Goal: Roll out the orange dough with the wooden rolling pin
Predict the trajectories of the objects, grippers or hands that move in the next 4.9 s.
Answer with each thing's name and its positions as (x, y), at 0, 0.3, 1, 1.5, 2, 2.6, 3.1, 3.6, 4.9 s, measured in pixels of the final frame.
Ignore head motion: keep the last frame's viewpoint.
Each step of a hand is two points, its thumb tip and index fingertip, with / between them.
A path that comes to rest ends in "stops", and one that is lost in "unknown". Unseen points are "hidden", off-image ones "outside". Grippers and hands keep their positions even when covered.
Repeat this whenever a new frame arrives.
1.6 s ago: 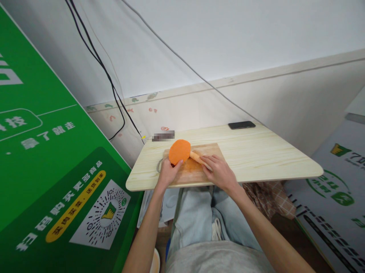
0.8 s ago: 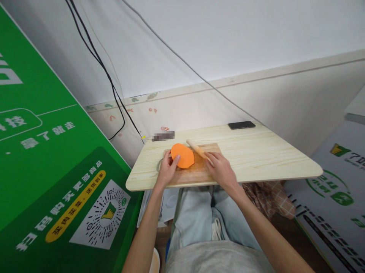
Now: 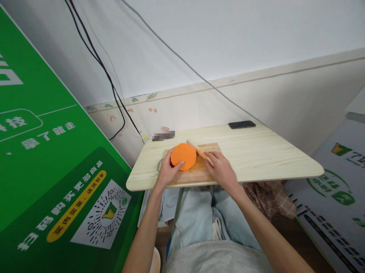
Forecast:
left hand: (184, 160)/(178, 148) (184, 160)/(179, 146) (181, 158)/(169, 144) (180, 159)/(168, 150) (178, 157)/(169, 149) (179, 157)/(172, 153) (180, 159)/(175, 152) stops
right hand: (207, 159)/(202, 153) (207, 160)/(202, 153) (198, 160)/(192, 151) (201, 155)/(194, 151) (201, 156)/(195, 152) (201, 156)/(195, 152) (201, 156)/(195, 153) (200, 158)/(193, 149) (200, 159)/(193, 152)

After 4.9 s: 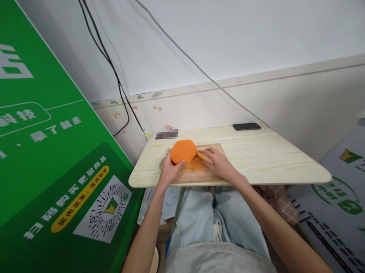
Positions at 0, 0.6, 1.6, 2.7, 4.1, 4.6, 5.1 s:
left hand: (185, 159)/(178, 151) (185, 160)/(179, 152) (184, 161)/(178, 153) (180, 154)/(172, 149) (184, 159)/(177, 152) (185, 161)/(179, 152) (186, 162)/(182, 155)

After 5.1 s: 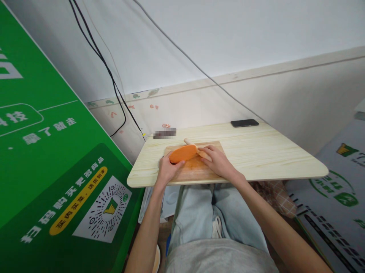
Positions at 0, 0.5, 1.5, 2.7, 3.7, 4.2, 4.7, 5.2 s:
flat orange dough: (184, 153) (183, 153) (178, 149) (185, 154) (179, 150) (185, 151) (184, 153) (187, 160)
left hand: (184, 160)/(180, 154) (184, 161)/(179, 155) (182, 157)/(174, 149) (182, 159)/(176, 156) (180, 155)/(175, 152) (177, 152)/(174, 152) stops

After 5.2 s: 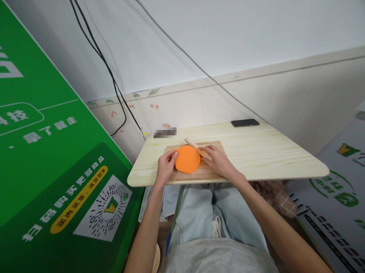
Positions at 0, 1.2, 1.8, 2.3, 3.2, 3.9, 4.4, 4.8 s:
left hand: (178, 152)/(178, 152) (194, 167)/(187, 151) (190, 166)/(181, 150) (177, 161)/(176, 150) (169, 157)/(172, 152) (170, 161)/(177, 153) (172, 160)/(177, 155) (187, 165)/(183, 152)

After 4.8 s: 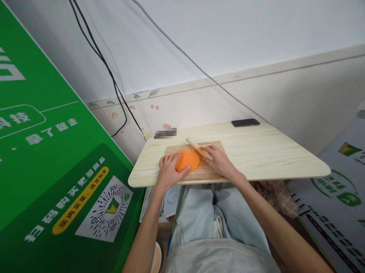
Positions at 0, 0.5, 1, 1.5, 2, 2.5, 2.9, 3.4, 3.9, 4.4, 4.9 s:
wooden rolling pin: (200, 150) (198, 146) (188, 155) (190, 154) (193, 158) (193, 166) (193, 154) (194, 161) (195, 168) (192, 156) (192, 150)
left hand: (188, 166)/(183, 153) (189, 171)/(185, 154) (175, 150)/(176, 147) (178, 148)/(183, 140) (178, 153)/(178, 144) (178, 163)/(178, 153) (180, 146)/(179, 138) (182, 155)/(180, 148) (183, 168)/(182, 156) (182, 147)/(180, 140) (180, 139)/(180, 138)
right hand: (203, 157)/(198, 148) (204, 152)/(198, 144) (198, 155)/(189, 154) (196, 148)/(191, 146) (201, 149)/(200, 142) (206, 160)/(207, 149) (202, 144)/(202, 137) (206, 154)/(207, 141) (207, 167)/(206, 152) (201, 146)/(201, 139) (200, 137)/(201, 136)

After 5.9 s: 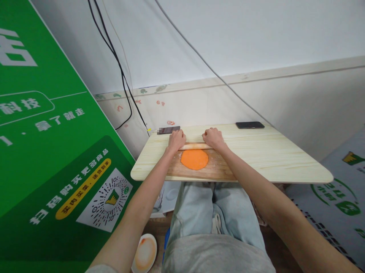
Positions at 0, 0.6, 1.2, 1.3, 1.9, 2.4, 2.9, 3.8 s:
wooden rolling pin: (195, 146) (195, 146) (195, 147) (194, 147) (195, 149) (197, 157) (195, 149) (196, 155)
left hand: (182, 134)/(182, 135) (182, 134)/(183, 136) (182, 137)/(183, 139) (182, 137)/(182, 140) (184, 140)/(183, 143) (186, 151)/(186, 145) (183, 142)/(184, 136) (183, 145)/(184, 144)
right hand: (206, 134)/(206, 136) (205, 134)/(206, 135) (204, 133)/(205, 135) (204, 133)/(204, 135) (203, 137)/(204, 137) (206, 148)/(206, 148) (202, 138)/(204, 137) (207, 148)/(206, 146)

